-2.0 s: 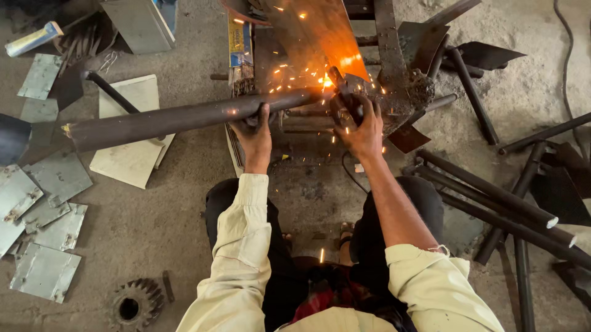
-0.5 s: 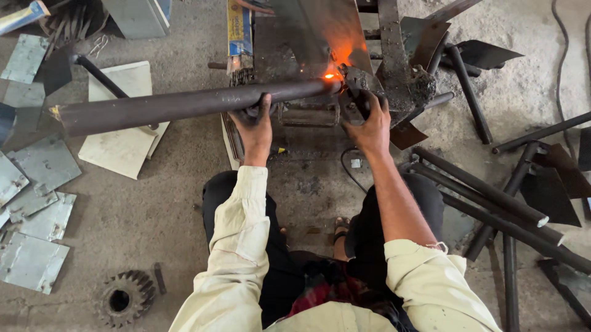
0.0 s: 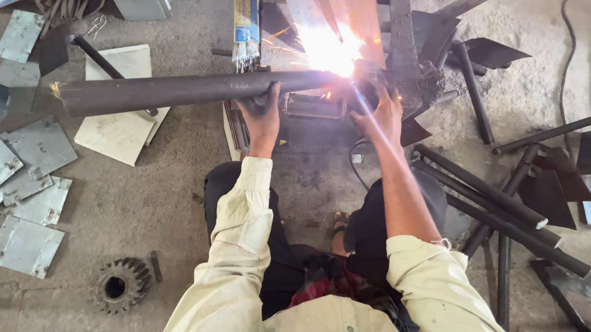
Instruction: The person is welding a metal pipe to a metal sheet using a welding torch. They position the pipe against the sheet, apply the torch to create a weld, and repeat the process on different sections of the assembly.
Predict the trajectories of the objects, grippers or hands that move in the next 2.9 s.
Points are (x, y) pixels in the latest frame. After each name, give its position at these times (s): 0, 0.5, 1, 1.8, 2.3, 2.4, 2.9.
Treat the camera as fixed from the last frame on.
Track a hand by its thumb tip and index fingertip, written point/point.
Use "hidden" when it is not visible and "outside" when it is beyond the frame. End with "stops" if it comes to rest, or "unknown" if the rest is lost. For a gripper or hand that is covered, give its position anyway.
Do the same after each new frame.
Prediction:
metal pipe with attached sheet blade: (217, 88) (215, 88) (212, 85) (223, 81) outside outside (373, 61)
welding electrode holder: (365, 94) (368, 89) (372, 90) (377, 91) (428, 165) (424, 177) (472, 199)
left hand: (277, 89)/(247, 79) (278, 87)/(247, 79) (279, 87)/(247, 78) (278, 83)/(247, 74) outside outside (389, 54)/(381, 37)
right hand: (352, 116)/(373, 81) (355, 113)/(375, 79) (356, 115)/(378, 81) (365, 120)/(390, 89) (444, 163)/(426, 150) (440, 168)/(425, 160) (482, 211)/(472, 189)

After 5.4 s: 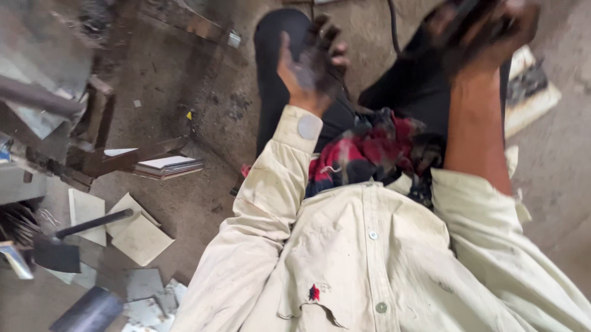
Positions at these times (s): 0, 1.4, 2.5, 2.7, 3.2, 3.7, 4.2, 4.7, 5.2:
welding electrode holder: (471, 23) (173, 80) (173, 44) (180, 48) (161, 24) (140, 24) (144, 9) (141, 66) (157, 54)
long welding electrode rod: hidden hidden hidden hidden (108, 213) (264, 164) (72, 114) (73, 149) (70, 152)
small round metal disc: (309, 127) (98, 192) (53, 160) stops
left hand: (283, 32)/(322, 18) (105, 192)/(99, 195) (87, 186)/(78, 192) (92, 183)/(71, 195) (167, 198)/(157, 191) (235, 152)/(239, 148) (80, 107)/(60, 96) (84, 121)/(66, 114) (81, 124)/(64, 119)
right hand: outside (207, 87)/(173, 80) (187, 68)/(183, 61) (187, 68)/(181, 55) (165, 29)/(165, 38) (158, 52)/(147, 25) (160, 41)/(144, 8) (152, 78)/(139, 76) (169, 68)/(164, 69)

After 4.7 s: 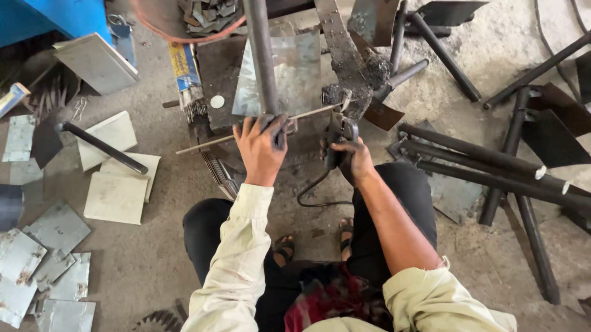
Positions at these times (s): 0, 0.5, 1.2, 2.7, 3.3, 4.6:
metal pipe with attached sheet blade: (261, 53) (261, 53) (261, 53) (269, 40) (238, 43) (150, 113)
welding electrode holder: (337, 134) (345, 134) (343, 133) (410, 133) (415, 131) (406, 154)
long welding electrode rod: (259, 130) (253, 128) (253, 128) (402, 41) (403, 54) (380, 92)
left hand: (284, 126)/(285, 115) (280, 125)/(279, 115) (280, 123)/(279, 114) (284, 24)/outside (253, 45)/(212, 29) (226, 111)/(201, 103)
right hand: (336, 145)/(327, 133) (341, 146)/(337, 142) (340, 146)/(336, 145) (402, 136)/(403, 132) (385, 134)/(423, 124) (377, 169)/(417, 141)

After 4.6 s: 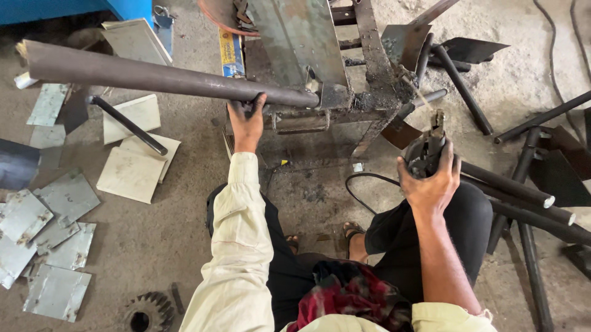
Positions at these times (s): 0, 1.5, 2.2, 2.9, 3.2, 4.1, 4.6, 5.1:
metal pipe with attached sheet blade: (199, 85) (207, 64) (208, 66) (213, 65) (213, 66) (258, 59) (276, 60) (276, 59)
welding electrode holder: (430, 148) (391, 189) (394, 189) (387, 188) (384, 190) (388, 192) (384, 188) (382, 188)
long welding electrode rod: (414, 89) (358, 129) (364, 131) (351, 130) (352, 134) (355, 131) (349, 131) (351, 134)
left hand: (265, 96)/(243, 86) (272, 87)/(250, 72) (272, 88)/(244, 71) (270, 86)/(245, 71) (272, 87)/(254, 72) (282, 71)/(255, 55) (290, 64)/(254, 42) (288, 62)/(261, 44)
right hand: (401, 160)/(442, 136) (367, 198)/(394, 177) (364, 196)/(404, 168) (362, 204)/(394, 176) (361, 204)/(382, 181) (361, 204)/(400, 178) (360, 200)/(395, 173) (358, 202)/(391, 175)

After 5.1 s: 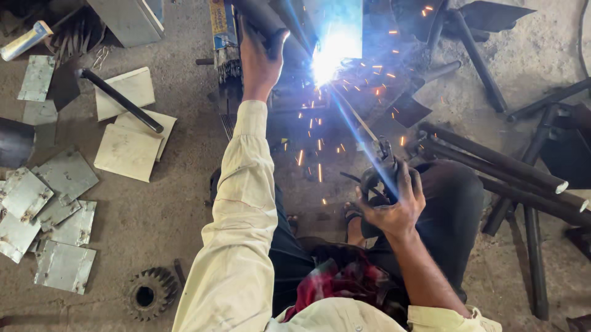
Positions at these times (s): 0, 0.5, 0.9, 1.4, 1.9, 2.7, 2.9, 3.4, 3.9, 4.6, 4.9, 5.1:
metal pipe with attached sheet blade: (272, 25) (272, 25) (274, 25) (273, 24) (268, 24) (264, 29) (264, 29) (287, 22) (286, 21) (282, 25) stops
welding electrode holder: (386, 172) (387, 175) (382, 171) (356, 181) (374, 180) (379, 176) (380, 172) (377, 170) (375, 167) (382, 167) stops
long welding electrode rod: (355, 113) (357, 112) (349, 110) (333, 118) (345, 116) (346, 115) (348, 107) (347, 108) (344, 110) (354, 109) (349, 105) (348, 105)
left hand: (286, 30)/(255, 7) (285, 29)/(255, 6) (286, 29)/(246, 4) (285, 29)/(252, 7) (286, 28)/(253, 6) (280, 36)/(238, 15) (280, 33)/(235, 15) (294, 15)/outside (294, 12)/(265, 1) (289, 19)/outside (287, 22)/outside (288, 23)/(248, 0)
right hand: (360, 185)/(396, 158) (360, 186)/(396, 163) (357, 187)/(392, 158) (347, 194)/(369, 164) (354, 190)/(384, 172) (354, 188)/(389, 162) (355, 183)/(392, 159) (354, 181)/(389, 157) (353, 184)/(384, 155) (356, 179)/(392, 155) stops

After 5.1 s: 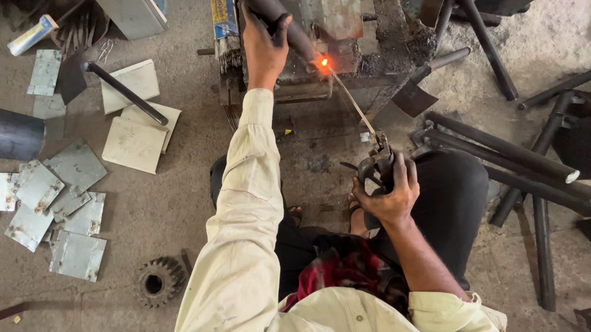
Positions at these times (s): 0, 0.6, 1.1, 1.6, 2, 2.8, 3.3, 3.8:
welding electrode holder: (384, 161) (385, 162) (383, 161) (377, 162) (377, 164) (366, 163) (365, 165) (354, 169)
long welding electrode rod: (352, 100) (356, 104) (350, 99) (347, 105) (349, 104) (341, 107) (340, 110) (331, 110)
left hand: (290, 16)/outside (289, 19)/(271, 7) (290, 17)/outside (290, 13)/outside (291, 16)/outside (289, 17)/outside (290, 16)/outside (290, 14)/(261, 2)
right hand: (357, 176)/(393, 149) (360, 174)/(378, 149) (358, 174)/(393, 147) (353, 176)/(375, 153) (355, 179)/(388, 154) (349, 178)/(374, 150) (349, 180)/(377, 152) (343, 183)/(364, 153)

